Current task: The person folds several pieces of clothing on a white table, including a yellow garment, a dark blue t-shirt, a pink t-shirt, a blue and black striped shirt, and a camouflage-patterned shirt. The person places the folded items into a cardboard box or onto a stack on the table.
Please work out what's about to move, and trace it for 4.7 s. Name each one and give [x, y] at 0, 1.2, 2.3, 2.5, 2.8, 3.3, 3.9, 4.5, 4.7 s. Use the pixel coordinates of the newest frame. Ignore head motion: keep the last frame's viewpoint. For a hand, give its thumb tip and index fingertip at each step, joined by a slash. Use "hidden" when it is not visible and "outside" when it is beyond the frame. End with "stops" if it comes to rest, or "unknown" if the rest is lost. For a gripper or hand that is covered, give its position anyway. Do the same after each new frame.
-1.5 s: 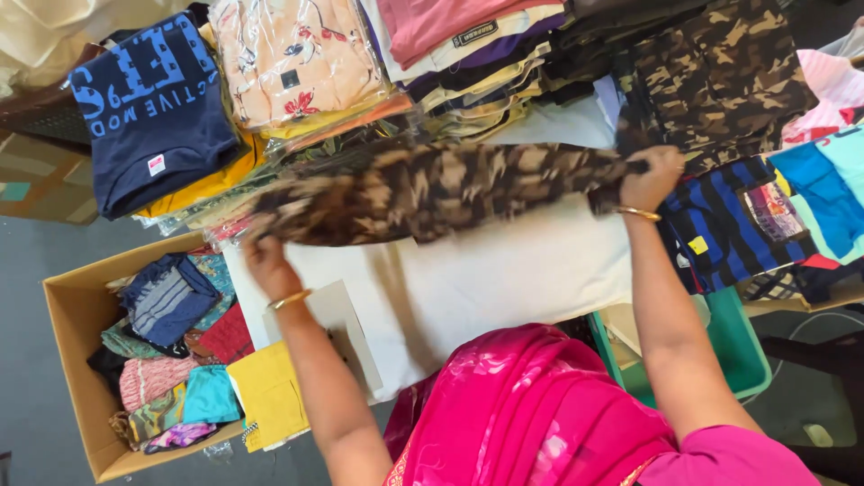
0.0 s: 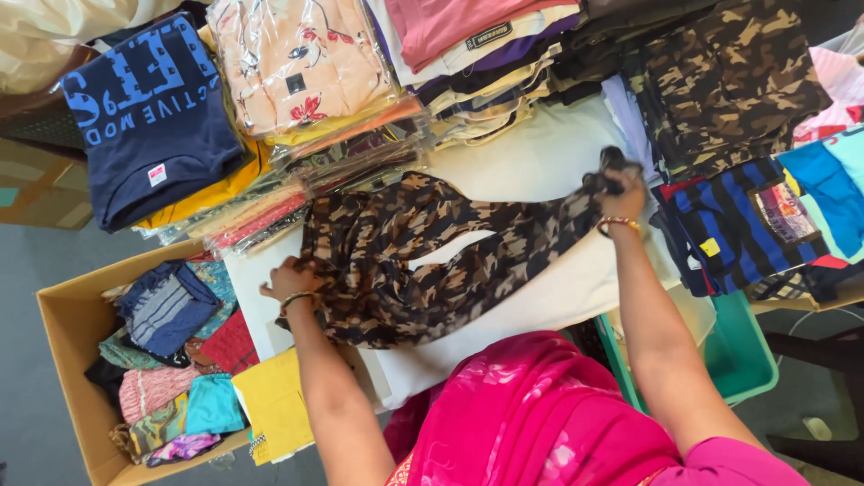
camouflage-patterned pants: [439, 277] [454, 248] [464, 267] [454, 272] [463, 268] [464, 266] [456, 284] [461, 291] [413, 288]
left hand: [313, 264]/[299, 265] [301, 330]/[272, 293] [411, 368]/[404, 358] [398, 352]/[396, 347] [333, 292]/[311, 299] [319, 278]/[304, 289] [349, 309]/[336, 282] [347, 337]/[344, 321] [253, 322]/[241, 315]
right hand: [595, 196]/[609, 173] [633, 209]/[624, 204] [433, 379]/[397, 357] [419, 348]/[401, 345] [417, 362]/[407, 362] [423, 369]/[413, 369] [396, 329]/[389, 327] [386, 345]/[377, 309] [431, 313]/[422, 281]

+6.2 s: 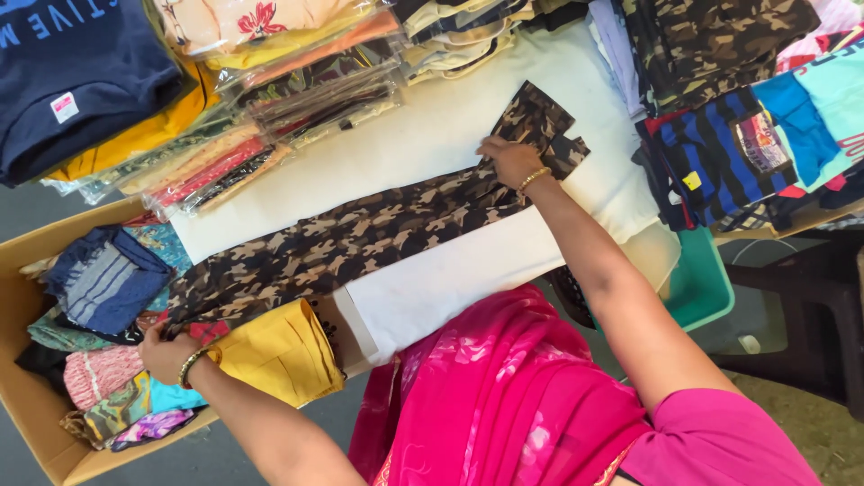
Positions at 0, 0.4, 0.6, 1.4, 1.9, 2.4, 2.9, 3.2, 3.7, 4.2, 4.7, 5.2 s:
camouflage-patterned pants: [378, 229] [371, 228] [380, 225] [371, 217] [396, 120] [400, 187] [388, 186] [402, 180] [459, 184] [378, 201] [358, 194] [462, 160]
left hand: [179, 331]/[169, 324] [181, 332]/[170, 326] [178, 327]/[165, 323] [164, 310]/[147, 305] [136, 260]/[110, 258] [210, 276]/[216, 278] [197, 284]/[168, 283] [189, 261]/[154, 247] [256, 253]/[231, 240] [371, 209]/[367, 202] [290, 228]/[267, 221] [418, 252]/[401, 219]
right hand: [501, 164]/[480, 154] [519, 134]/[511, 124] [536, 184]/[516, 181] [573, 127]/[574, 123] [649, 61]/[647, 62] [586, 169]/[594, 157] [584, 143]/[608, 140] [615, 94]/[628, 93] [677, 109]/[701, 100] [411, 255]/[403, 225] [473, 180]/[493, 164] [591, 131]/[605, 119]

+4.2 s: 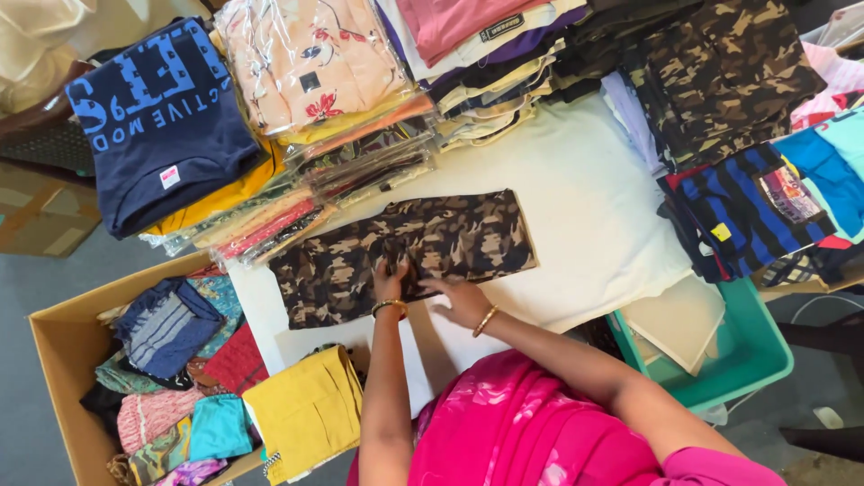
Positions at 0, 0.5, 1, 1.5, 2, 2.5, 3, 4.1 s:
camouflage-patterned pants: [405, 252] [387, 246] [482, 215] [478, 218] [474, 214] [477, 218] [490, 223] [510, 216]
left hand: [398, 260]/[395, 254] [325, 277]/[305, 271] [441, 300]/[426, 269] [382, 277]/[349, 269] [402, 267]/[382, 250] [462, 264]/[453, 240] [474, 288]/[483, 267] [483, 253]/[486, 247]
right hand: [435, 301]/[427, 273] [492, 233]/[511, 218] [600, 188]/[612, 177] [481, 169]/[479, 159] [454, 189]/[453, 171] [478, 197]/[475, 184] [489, 229]/[477, 199] [518, 264]/[510, 243]

